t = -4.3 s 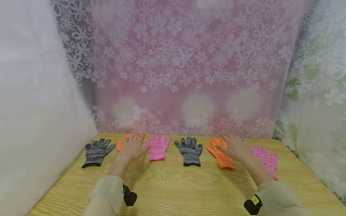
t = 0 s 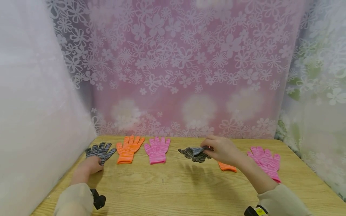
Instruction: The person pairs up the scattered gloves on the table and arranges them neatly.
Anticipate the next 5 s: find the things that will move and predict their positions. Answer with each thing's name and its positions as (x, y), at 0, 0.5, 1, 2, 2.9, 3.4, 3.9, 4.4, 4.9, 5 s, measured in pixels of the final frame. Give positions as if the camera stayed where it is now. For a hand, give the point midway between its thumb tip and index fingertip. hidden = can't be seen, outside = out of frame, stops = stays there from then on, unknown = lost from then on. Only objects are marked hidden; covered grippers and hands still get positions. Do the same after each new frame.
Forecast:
gray-black striped knit glove: (196, 154) (197, 155) (198, 155) (179, 165) (146, 181) (146, 184) (148, 188) (148, 191) stops
gray-black striped knit glove: (99, 154) hidden hidden (102, 138) (112, 134) (122, 137) (129, 141) (137, 147) (147, 154) (149, 156)
right hand: (206, 150) (207, 151) (208, 151) (188, 160) (155, 178) (149, 194) (147, 203) (156, 209) (161, 211) (161, 212)

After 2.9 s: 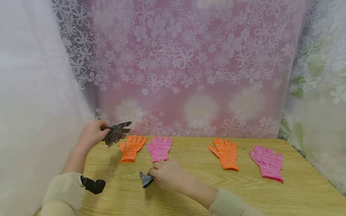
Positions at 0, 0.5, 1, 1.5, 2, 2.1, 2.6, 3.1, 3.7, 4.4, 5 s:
gray-black striped knit glove: (148, 179) (148, 181) (150, 185) (149, 188) (150, 191) (150, 191) (150, 191) (150, 191) hidden hidden hidden
gray-black striped knit glove: (115, 133) (125, 136) (131, 140) (139, 145) (148, 152) (150, 154) (156, 172) (155, 176) (153, 182) (153, 182) (150, 186)
left hand: (114, 129) (123, 131) (131, 135) (138, 141) (146, 151) (147, 153) (157, 169) (159, 185) (161, 204) (160, 204) (146, 173)
right hand: (157, 176) (151, 191) (149, 201) (158, 207) (163, 209) (163, 209) (164, 209) (165, 209) (170, 201) (167, 201) (159, 204)

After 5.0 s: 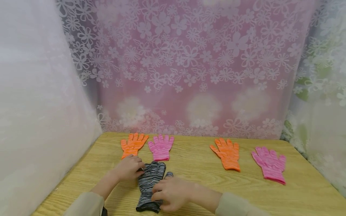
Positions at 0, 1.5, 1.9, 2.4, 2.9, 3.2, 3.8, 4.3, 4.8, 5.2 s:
left hand: (147, 172) (148, 166) (148, 165) (146, 167) (144, 176) (143, 176) (144, 175) (152, 163) (155, 163) (155, 165)
right hand: (160, 203) (153, 209) (153, 211) (154, 211) (154, 210) (153, 208) (152, 213) (155, 212) stops

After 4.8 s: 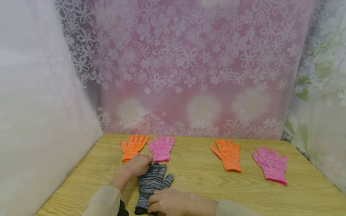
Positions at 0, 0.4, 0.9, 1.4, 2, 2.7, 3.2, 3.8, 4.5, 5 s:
left hand: (155, 164) (156, 167) (155, 164) (155, 163) (154, 170) (155, 178) (158, 195) (157, 200) stops
right hand: (156, 213) (156, 213) (156, 214) (156, 214) (156, 214) (161, 206) (170, 189) (169, 172) (164, 171) (165, 170)

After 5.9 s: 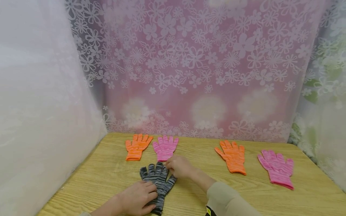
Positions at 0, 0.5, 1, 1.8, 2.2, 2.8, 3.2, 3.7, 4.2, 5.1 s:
right hand: (171, 168) (173, 173) (175, 174) (174, 180) (166, 165) stops

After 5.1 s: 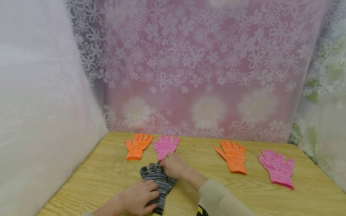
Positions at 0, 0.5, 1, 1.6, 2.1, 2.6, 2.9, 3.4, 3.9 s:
left hand: (162, 202) (162, 201) (163, 200) (164, 207) (166, 208) (167, 207) (167, 207) (167, 209) (167, 205)
right hand: (166, 166) (166, 170) (171, 167) (171, 172) (171, 172) (171, 175) (171, 177) (169, 177) (166, 184)

